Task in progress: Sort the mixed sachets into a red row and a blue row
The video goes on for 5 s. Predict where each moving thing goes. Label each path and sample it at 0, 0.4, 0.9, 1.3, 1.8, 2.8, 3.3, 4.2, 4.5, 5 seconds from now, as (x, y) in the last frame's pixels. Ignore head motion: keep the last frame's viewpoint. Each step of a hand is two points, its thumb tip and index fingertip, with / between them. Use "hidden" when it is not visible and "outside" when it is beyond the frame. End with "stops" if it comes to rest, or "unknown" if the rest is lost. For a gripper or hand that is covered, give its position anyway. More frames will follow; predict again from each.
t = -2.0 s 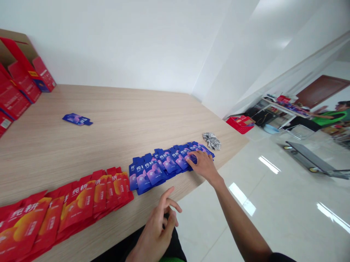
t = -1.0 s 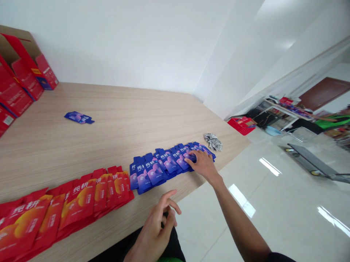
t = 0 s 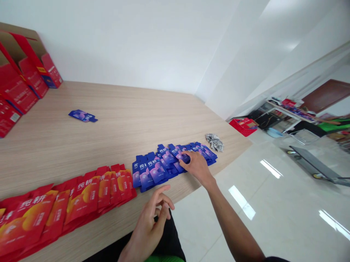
blue sachet: (183, 156) (184, 157) (189, 156) (220, 145) (215, 150) (214, 151) (214, 151) hidden hidden hidden
blue sachet: hidden hidden hidden (180, 144) (180, 144) (180, 144) (174, 140) (199, 137) (211, 150) (212, 150)
left hand: (169, 200)/(170, 189) (167, 178)/(172, 172) (180, 191)/(189, 191) (184, 202)/(194, 205) (184, 201)/(195, 205) (181, 203)/(191, 206) (179, 203)/(189, 205) (184, 210)/(195, 214) stops
right hand: (180, 159)/(181, 154) (180, 159)/(180, 154) (184, 159)/(184, 153) (219, 148)/(220, 146) (215, 152)/(214, 149) (213, 141)/(216, 141) (168, 147)/(172, 139) (194, 145)/(194, 136) (208, 158)/(206, 150) (207, 152)/(206, 147)

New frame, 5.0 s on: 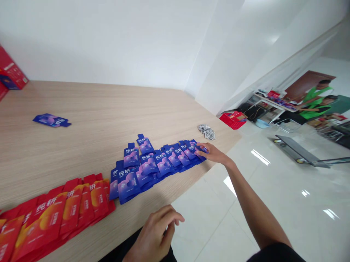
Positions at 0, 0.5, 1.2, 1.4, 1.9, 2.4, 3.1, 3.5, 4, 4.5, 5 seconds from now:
blue sachet: (145, 145) (143, 143) (160, 150) (168, 157) (169, 158) (168, 158) hidden hidden hidden hidden hidden
blue sachet: (131, 156) (131, 156) (131, 156) (131, 156) (131, 156) (131, 156) (132, 152) (136, 152) (145, 164) stops
left hand: (171, 221)/(184, 225) (165, 225)/(179, 226) (164, 232)/(177, 234) (166, 234)/(180, 237) (165, 235)/(180, 238) (163, 233)/(177, 236) (157, 240)/(172, 242) (156, 239)/(171, 240) (160, 242)/(174, 245) stops
right hand: (196, 151)/(196, 146) (135, 151)/(145, 139) (160, 155)/(162, 144) (163, 164)/(166, 152) (165, 163)/(168, 153) (164, 163)/(169, 151) (124, 158)/(135, 147) (127, 158)/(137, 151) (128, 177)/(139, 165) (127, 177)/(140, 163) (128, 175)/(139, 161)

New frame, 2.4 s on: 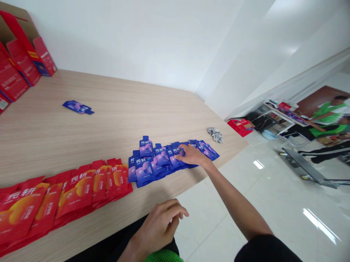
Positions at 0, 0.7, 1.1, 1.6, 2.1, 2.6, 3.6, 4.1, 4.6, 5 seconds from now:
blue sachet: (78, 107) (78, 107) (78, 107) (78, 107) (78, 107) (78, 107) (82, 110) (99, 105) (154, 185) (154, 199)
blue sachet: (146, 147) (146, 144) (151, 144) (159, 156) (158, 156) (159, 155) hidden hidden hidden hidden
left hand: (176, 216)/(189, 219) (170, 220)/(185, 223) (170, 219)/(184, 221) (173, 222)/(187, 226) (173, 221)/(186, 225) (172, 221)/(186, 224) (162, 217)/(163, 218) (153, 219)/(161, 223) (154, 190)/(150, 179) (156, 190)/(155, 199)
right hand: (176, 157)/(180, 148) (139, 149)/(148, 139) (143, 147)/(151, 143) (144, 165)/(153, 156) (144, 164)/(154, 154) (145, 163)/(154, 152) (89, 117)/(96, 112) (105, 99)/(102, 99) (148, 159)/(142, 169) (173, 145)/(165, 144)

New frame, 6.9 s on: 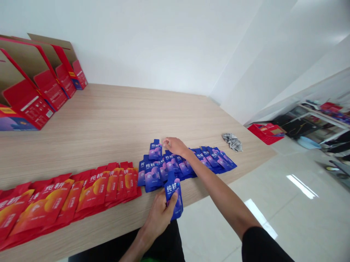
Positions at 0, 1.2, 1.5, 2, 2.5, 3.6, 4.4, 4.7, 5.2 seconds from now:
blue sachet: (174, 196) (163, 191) (166, 188) (164, 196) (149, 182) (190, 163) (189, 162) stops
blue sachet: (155, 151) (166, 155) (167, 156) stops
left hand: (177, 191)/(181, 187) (167, 187)/(170, 192) (168, 184)/(169, 194) (161, 188)/(158, 204) (149, 177)/(150, 175) (189, 206)/(191, 194) (187, 204)/(190, 193) (187, 206)/(189, 193) (183, 204)/(185, 191)
right hand: (163, 145)/(162, 145) (159, 158)/(155, 153) (159, 159)/(155, 154) (160, 150)/(157, 148) (143, 207)/(153, 167) (185, 162)/(191, 151) (184, 155)/(189, 149) (174, 147)/(178, 138) (172, 146)/(174, 137)

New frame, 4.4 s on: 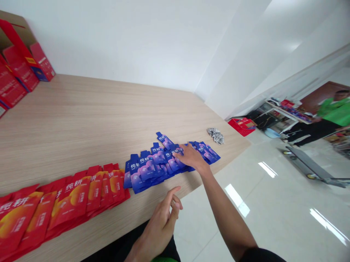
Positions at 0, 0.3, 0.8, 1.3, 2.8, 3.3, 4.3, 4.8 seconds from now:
blue sachet: (165, 140) (163, 139) (162, 138) (162, 139) (189, 133) (196, 152) stops
left hand: (177, 200)/(180, 188) (177, 201)/(179, 188) (173, 200)/(175, 187) (175, 200)/(177, 187) (180, 170)/(186, 160) (181, 171)/(188, 161) stops
right hand: (172, 152)/(178, 145) (163, 144)/(166, 134) (160, 143)/(162, 134) (162, 144)/(164, 136) (187, 137)/(188, 131) (190, 158)/(192, 149) stops

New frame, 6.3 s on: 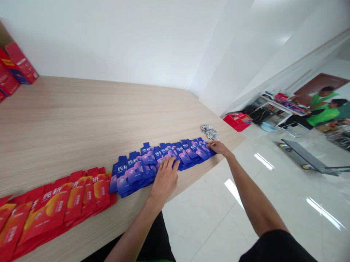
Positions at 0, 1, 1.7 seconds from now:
left hand: (173, 171)/(180, 162) (174, 171)/(180, 161) (159, 194)/(169, 177)
right hand: (207, 145)/(208, 146) (196, 148)/(194, 145) (147, 147)/(145, 145)

